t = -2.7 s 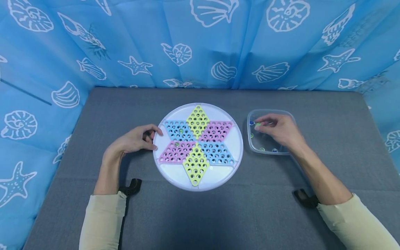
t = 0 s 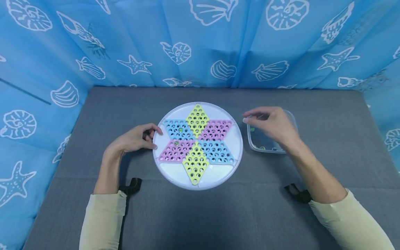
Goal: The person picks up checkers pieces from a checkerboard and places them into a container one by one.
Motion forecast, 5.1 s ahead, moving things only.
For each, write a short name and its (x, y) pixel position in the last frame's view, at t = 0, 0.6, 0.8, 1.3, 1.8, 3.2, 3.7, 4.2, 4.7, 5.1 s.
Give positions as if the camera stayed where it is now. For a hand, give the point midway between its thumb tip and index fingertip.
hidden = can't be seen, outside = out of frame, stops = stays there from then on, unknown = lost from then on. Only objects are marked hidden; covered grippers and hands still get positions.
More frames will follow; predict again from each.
green glass marble: (177, 143) (177, 143) (177, 143) (177, 143) (177, 143) (176, 143) (178, 142) (181, 141) (191, 138) (202, 135)
right hand: (249, 118) (227, 123) (217, 127) (200, 135) (189, 140) (178, 144) (181, 143) (185, 142) (194, 140) (205, 137)

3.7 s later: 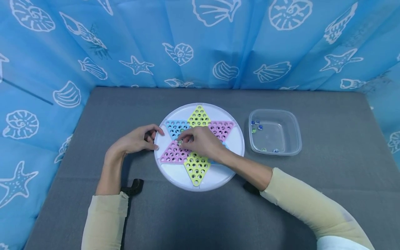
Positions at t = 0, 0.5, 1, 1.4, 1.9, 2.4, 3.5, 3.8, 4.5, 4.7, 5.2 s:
green glass marble: (179, 143) (183, 141) (192, 139) (204, 136) (220, 132) (239, 130) (258, 129) (257, 130) (254, 134) stops
right hand: (183, 144) (187, 143) (196, 141) (207, 138) (223, 135) (241, 132) (263, 129) (261, 131) (256, 134) stops

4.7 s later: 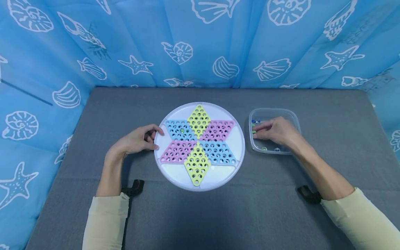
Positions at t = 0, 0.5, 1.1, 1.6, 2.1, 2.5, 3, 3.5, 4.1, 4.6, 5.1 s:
right hand: (257, 133) (257, 133) (259, 124) (246, 123) (226, 126) (212, 127) (198, 131) (191, 131) (186, 130) stops

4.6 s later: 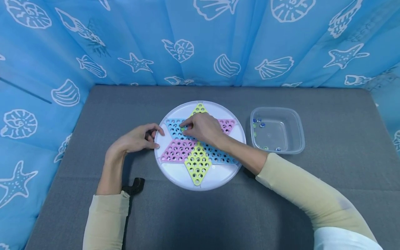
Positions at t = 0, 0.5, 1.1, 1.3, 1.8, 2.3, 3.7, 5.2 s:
green glass marble: (183, 128) (184, 128) (189, 127) (193, 127) (200, 128) (219, 124) (258, 122) (257, 129)
right hand: (185, 130) (186, 129) (193, 128) (196, 129) (204, 131) (222, 127) (262, 123) (262, 131)

